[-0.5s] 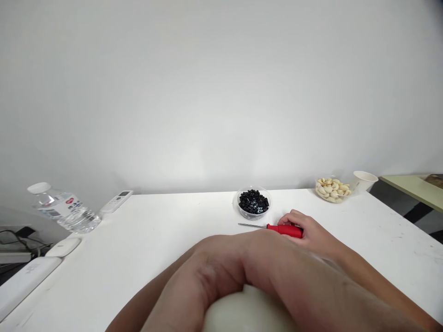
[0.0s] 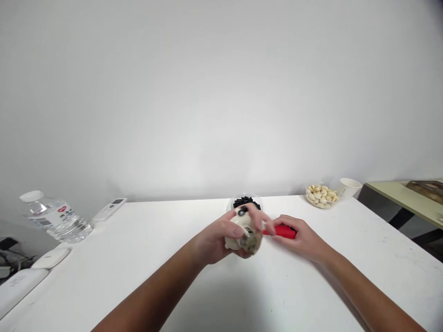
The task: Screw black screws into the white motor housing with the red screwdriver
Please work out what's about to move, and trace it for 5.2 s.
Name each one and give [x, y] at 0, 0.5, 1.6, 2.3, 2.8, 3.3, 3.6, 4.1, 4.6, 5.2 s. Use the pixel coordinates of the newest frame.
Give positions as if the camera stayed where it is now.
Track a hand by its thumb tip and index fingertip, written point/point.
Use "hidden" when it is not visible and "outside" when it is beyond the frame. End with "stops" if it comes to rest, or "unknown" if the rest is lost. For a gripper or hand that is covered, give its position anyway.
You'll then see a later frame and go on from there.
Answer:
white motor housing: [242, 233] [223, 229] [226, 233] [228, 233] [229, 235] [229, 234] [228, 234] [227, 235] stops
red screwdriver: [277, 231] [281, 209] [274, 221] [271, 222] [272, 223] [272, 222] [272, 221] [270, 224] stops
left hand: [241, 238]/[252, 233] [222, 217]/[230, 220] [223, 217]/[236, 215] [227, 221]/[240, 225] [234, 235]/[240, 228] [233, 233]/[241, 230] [231, 233]/[239, 230] [231, 231]/[238, 231] [232, 232]/[235, 234] [230, 236]/[234, 235]
right hand: [275, 236]/[272, 230] [289, 210]/[285, 209] [280, 222]/[279, 218] [277, 224]/[277, 220] [278, 225]/[278, 220] [277, 225]/[278, 220] [279, 227]/[279, 220] [278, 229]/[279, 222] [277, 226]/[278, 223] [277, 229]/[280, 227]

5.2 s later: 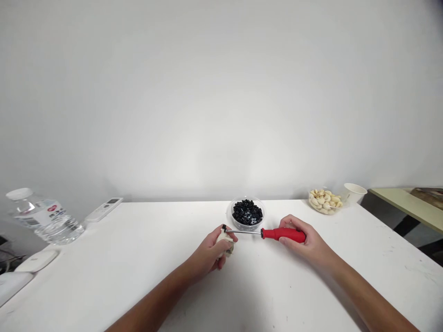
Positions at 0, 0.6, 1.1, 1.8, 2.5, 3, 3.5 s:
white motor housing: [225, 241] [224, 241] [224, 239] [219, 229] [218, 234] [217, 232] [222, 238]
red screwdriver: [274, 234] [272, 236] [271, 234] [265, 238] [260, 250] [262, 245] [257, 247]
left hand: [230, 243]/[235, 241] [228, 242]/[231, 240] [228, 240]/[233, 240] [226, 229]/[226, 226] [230, 232]/[227, 232] [228, 231]/[226, 229] [232, 237]/[230, 237]
right hand: [280, 237]/[283, 235] [276, 239]/[282, 243] [276, 242]/[276, 236] [272, 251]/[275, 249] [270, 262]/[281, 258] [269, 258]/[275, 253] [262, 265]/[268, 254]

